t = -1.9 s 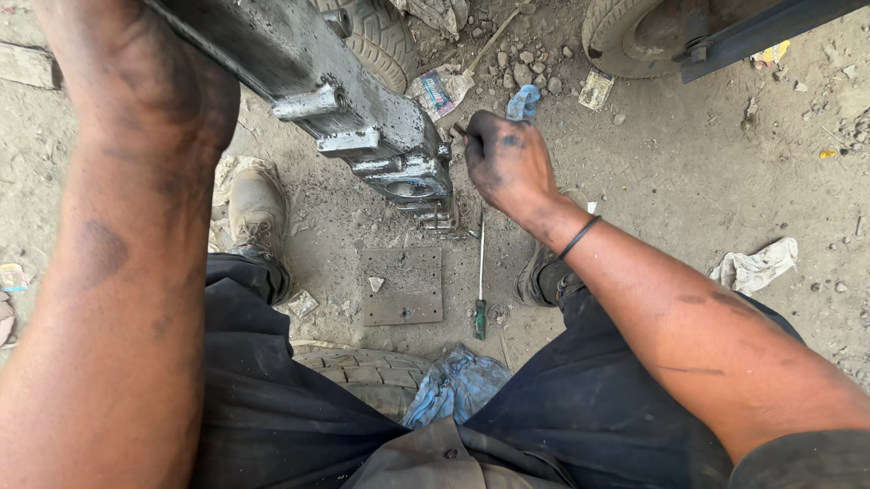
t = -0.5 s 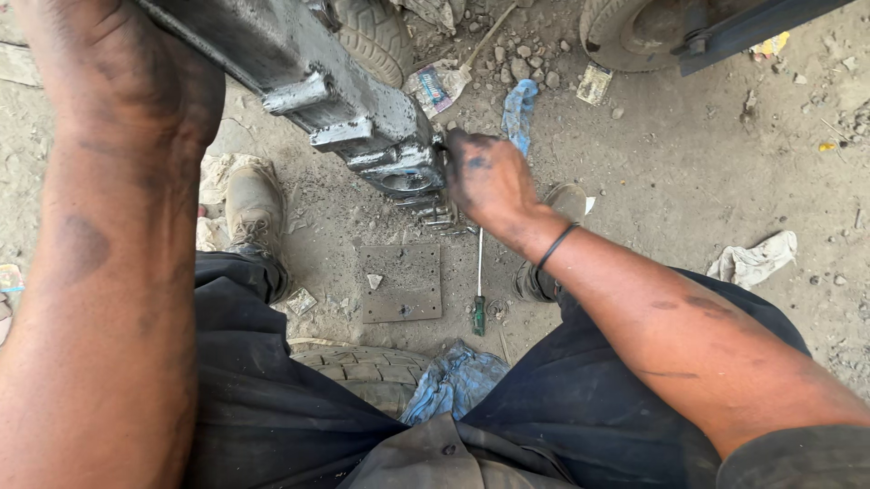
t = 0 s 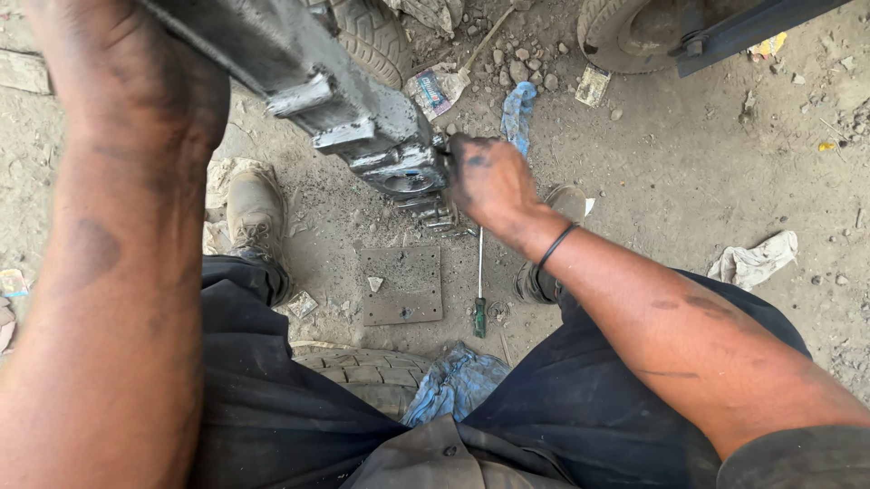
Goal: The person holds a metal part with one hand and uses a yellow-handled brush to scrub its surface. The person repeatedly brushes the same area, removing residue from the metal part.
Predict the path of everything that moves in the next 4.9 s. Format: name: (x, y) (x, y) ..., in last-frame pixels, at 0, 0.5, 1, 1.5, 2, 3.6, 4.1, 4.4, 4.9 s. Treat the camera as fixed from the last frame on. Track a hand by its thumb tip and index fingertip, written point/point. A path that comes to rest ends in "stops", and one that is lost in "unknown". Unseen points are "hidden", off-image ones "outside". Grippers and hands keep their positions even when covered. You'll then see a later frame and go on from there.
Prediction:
silver metal engine casing: hidden (312, 82) (304, 74) (293, 69) (284, 69) hidden hidden hidden (280, 78)
small brush with metal tip: (443, 149) (459, 160) (441, 175) (439, 177) (421, 185) (452, 162) (445, 179) (446, 197) (426, 193)
right hand: (470, 162)/(464, 168) (472, 162)/(461, 164) (460, 182)/(452, 183) (449, 180)/(446, 186) (427, 188)/(427, 192) (457, 166)/(464, 170) (449, 186)/(454, 194) (451, 198)/(452, 216) (434, 201)/(442, 219)

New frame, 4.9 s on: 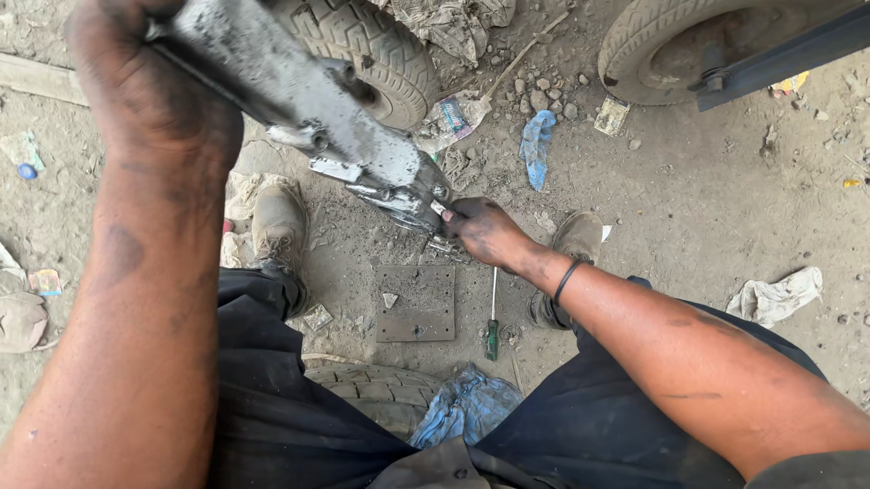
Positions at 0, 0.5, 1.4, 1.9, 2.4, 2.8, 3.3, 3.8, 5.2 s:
silver metal engine casing: (306, 102) (302, 101) (295, 115) (283, 105) (286, 105) (288, 105) (293, 119) (293, 108) (286, 116)
small brush with metal tip: (439, 208) (444, 188) (445, 214) (434, 201) (429, 191) (427, 187) (437, 200) (434, 182) (439, 193)
left hand: outside/(151, 13) outside/(152, 7) outside outside unknown
right hand: (447, 216)/(454, 234) (461, 199)/(463, 209) (444, 216)/(452, 224) (443, 211)/(446, 223) (440, 199)/(450, 216) (434, 194)/(446, 214) (439, 195)/(450, 214) stops

